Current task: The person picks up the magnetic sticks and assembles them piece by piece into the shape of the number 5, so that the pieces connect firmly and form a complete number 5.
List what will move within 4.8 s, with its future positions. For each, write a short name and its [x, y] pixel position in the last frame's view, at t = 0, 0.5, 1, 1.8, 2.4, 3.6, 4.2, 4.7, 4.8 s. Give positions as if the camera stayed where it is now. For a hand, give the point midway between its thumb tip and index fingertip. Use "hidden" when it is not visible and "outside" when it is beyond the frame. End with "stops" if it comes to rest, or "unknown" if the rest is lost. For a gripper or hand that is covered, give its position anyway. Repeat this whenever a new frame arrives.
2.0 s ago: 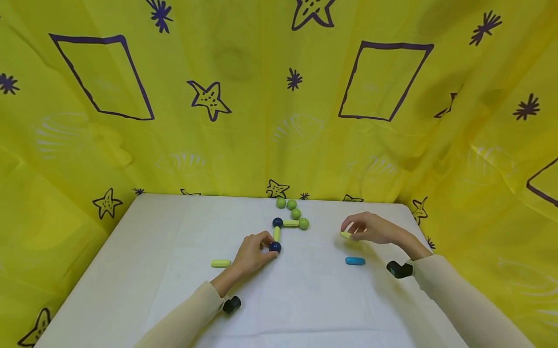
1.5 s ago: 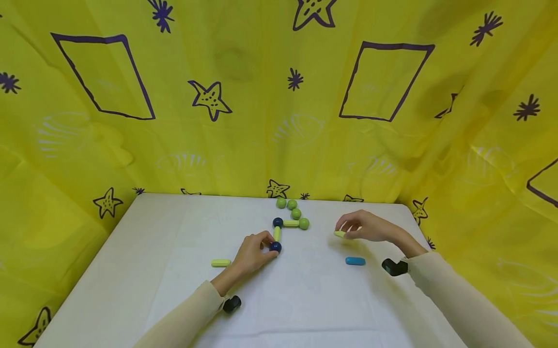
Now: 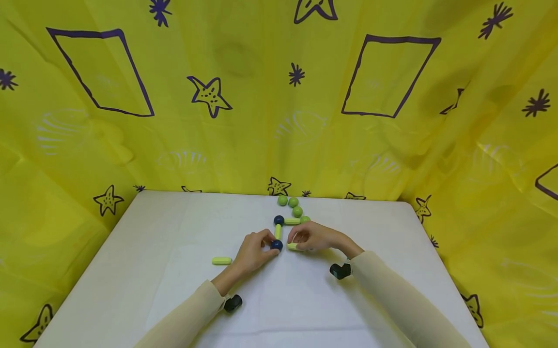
right hand: [297, 247] [294, 247] [294, 247] [305, 236] [308, 219] [301, 211] stops

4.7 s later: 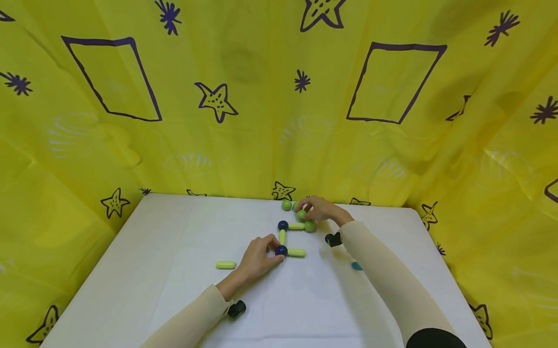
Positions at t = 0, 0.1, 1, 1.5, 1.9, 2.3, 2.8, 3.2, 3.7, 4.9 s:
light green magnetic stick: [296, 252] [296, 252] [296, 252] [296, 252] [296, 252] [296, 252] [296, 252] [296, 252] [296, 252] [294, 240]
green magnetic ball: [302, 216] [302, 215] [317, 222] [320, 241] [317, 252] [316, 254] [315, 253] [311, 252] [311, 252] [309, 241]
left hand: [287, 253] [287, 253] [286, 254] [286, 253] [286, 253] [286, 254] [286, 254] [286, 254] [286, 253] [285, 241]
right hand: [304, 216] [305, 216] [320, 223] [324, 243] [320, 253] [319, 254] [318, 254] [314, 253] [313, 253] [312, 242]

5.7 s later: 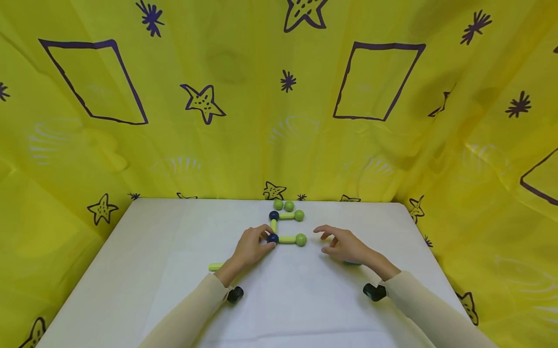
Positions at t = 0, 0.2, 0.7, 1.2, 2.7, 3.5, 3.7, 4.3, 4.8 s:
blue magnetic stick: [356, 261] [356, 261] [356, 261] [352, 261] [329, 254] [307, 258] [305, 256] stops
right hand: [323, 242] [332, 247] [348, 260] [352, 263] [331, 255] [308, 257] [307, 256] stops

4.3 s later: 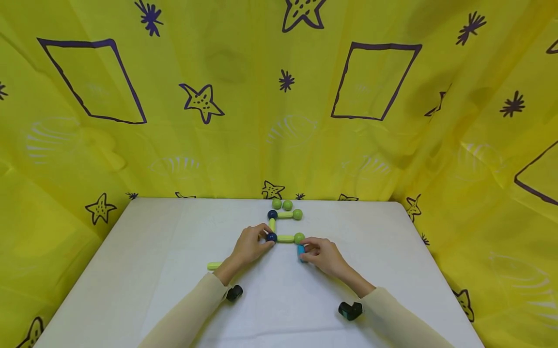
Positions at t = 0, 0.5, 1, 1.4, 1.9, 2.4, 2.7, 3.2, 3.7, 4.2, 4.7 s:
right hand: [303, 251] [303, 251] [302, 252] [303, 254] [311, 250] [317, 242] [316, 228] [307, 208] [296, 201] [291, 202] [291, 205]

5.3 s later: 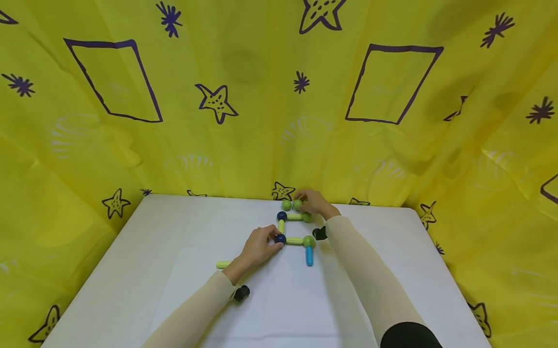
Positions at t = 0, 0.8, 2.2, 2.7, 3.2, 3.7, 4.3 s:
green magnetic ball: [297, 205] [312, 204] [323, 259] [320, 266] [318, 268] stops
left hand: [286, 241] [286, 241] [286, 242] [286, 240] [286, 239] [294, 238] [310, 251]
right hand: [300, 205] [314, 206] [325, 260] [323, 269] stops

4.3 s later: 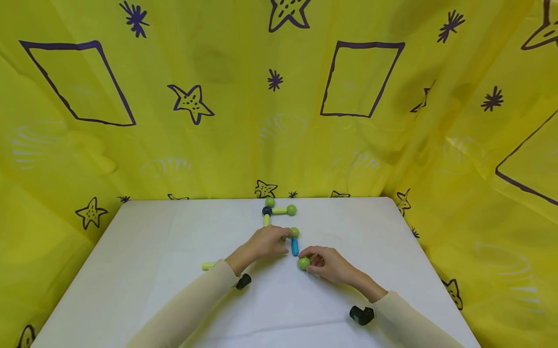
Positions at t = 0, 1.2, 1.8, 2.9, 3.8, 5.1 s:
left hand: [295, 245] [303, 250] [303, 246] [301, 247] [265, 249] [218, 267]

